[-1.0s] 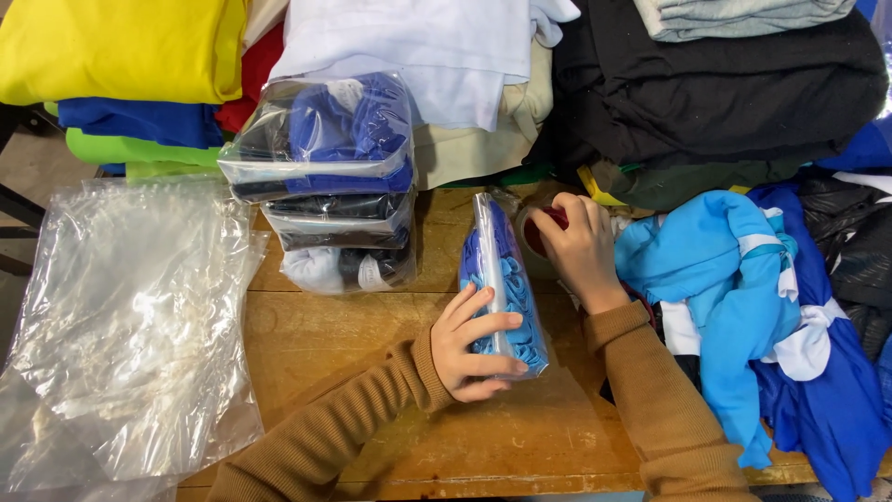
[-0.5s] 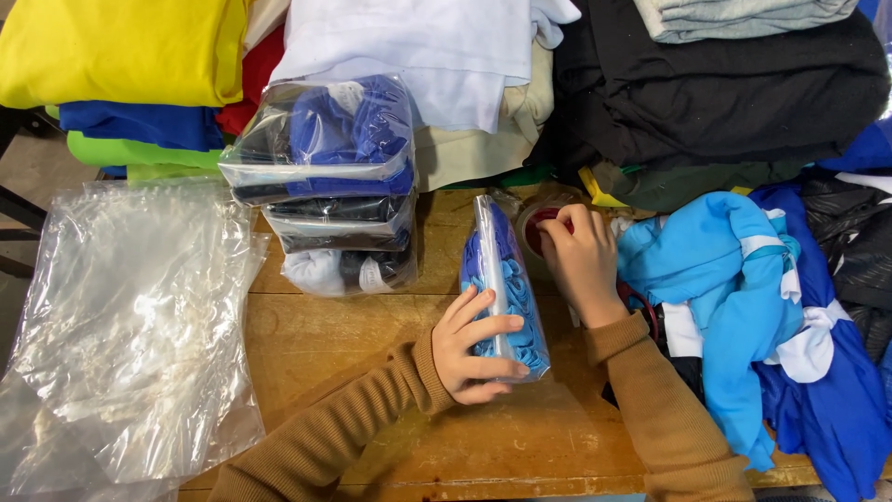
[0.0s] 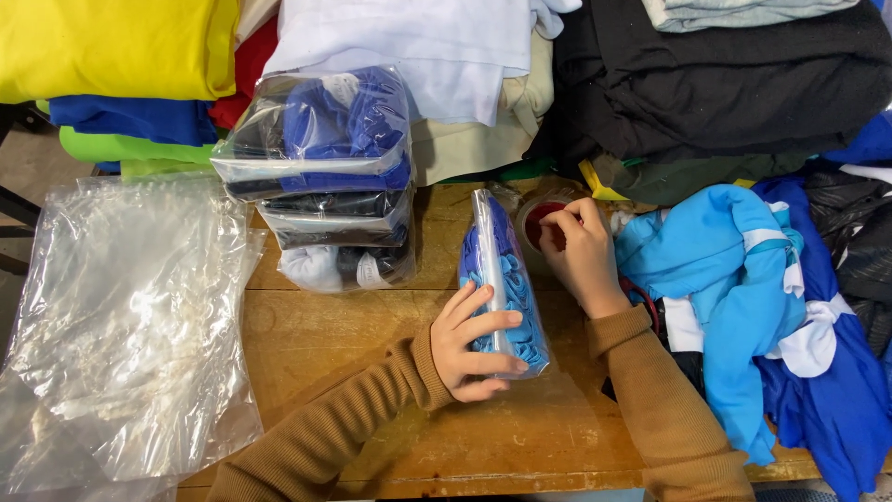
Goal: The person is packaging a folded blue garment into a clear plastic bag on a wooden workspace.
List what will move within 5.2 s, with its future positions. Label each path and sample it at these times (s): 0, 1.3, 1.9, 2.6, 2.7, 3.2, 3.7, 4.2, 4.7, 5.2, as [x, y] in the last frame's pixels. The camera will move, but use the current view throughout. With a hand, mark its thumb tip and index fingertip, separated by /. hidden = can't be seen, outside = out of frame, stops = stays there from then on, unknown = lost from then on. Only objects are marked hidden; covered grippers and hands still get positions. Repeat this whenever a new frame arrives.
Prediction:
left hand: [508, 391]/[529, 370] [542, 381]/[551, 338] [546, 377]/[554, 341] [542, 383]/[552, 341] [544, 382]/[552, 340] [541, 378]/[552, 341] [533, 389]/[551, 342] [541, 365]/[544, 345] [544, 361]/[540, 347] [533, 376]/[536, 335]
right hand: [547, 228]/[546, 227] [555, 375]/[560, 373] [561, 387]/[569, 388] [552, 372]/[553, 374] [553, 372]/[554, 373] [552, 374]/[552, 364] [544, 372]/[555, 361] [542, 357]/[562, 344] [553, 367]/[573, 326] [534, 372]/[550, 325]

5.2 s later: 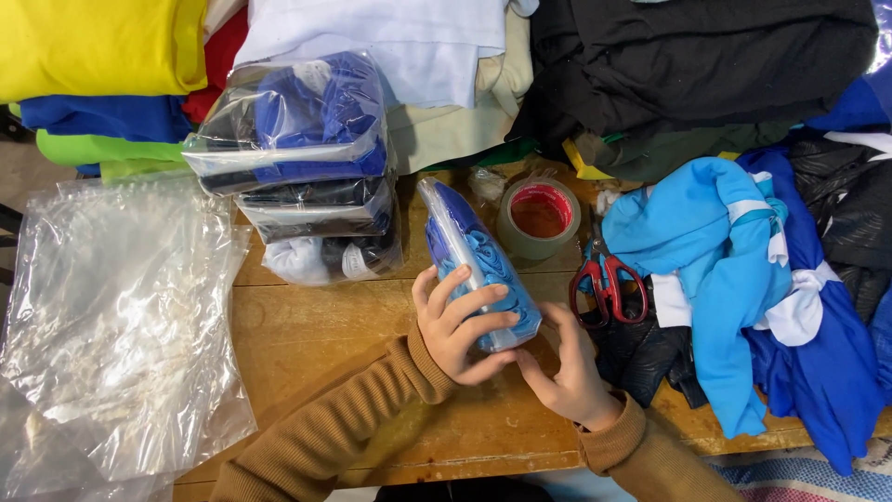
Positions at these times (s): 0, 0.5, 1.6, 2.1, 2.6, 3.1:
clear plastic bag of folded blue garments: [478, 265] [477, 265] [478, 281] [500, 302] [506, 305] [508, 306]
left hand: [512, 355]/[515, 315] [491, 363]/[507, 322] [419, 293]/[417, 276] [478, 363]/[448, 302] [495, 384]/[465, 332] [499, 388]/[468, 337]
right hand: [517, 352]/[531, 305] [518, 355]/[530, 303] [555, 317]/[546, 276] [571, 295]/[562, 266] [514, 343]/[494, 331] [507, 339]/[503, 338]

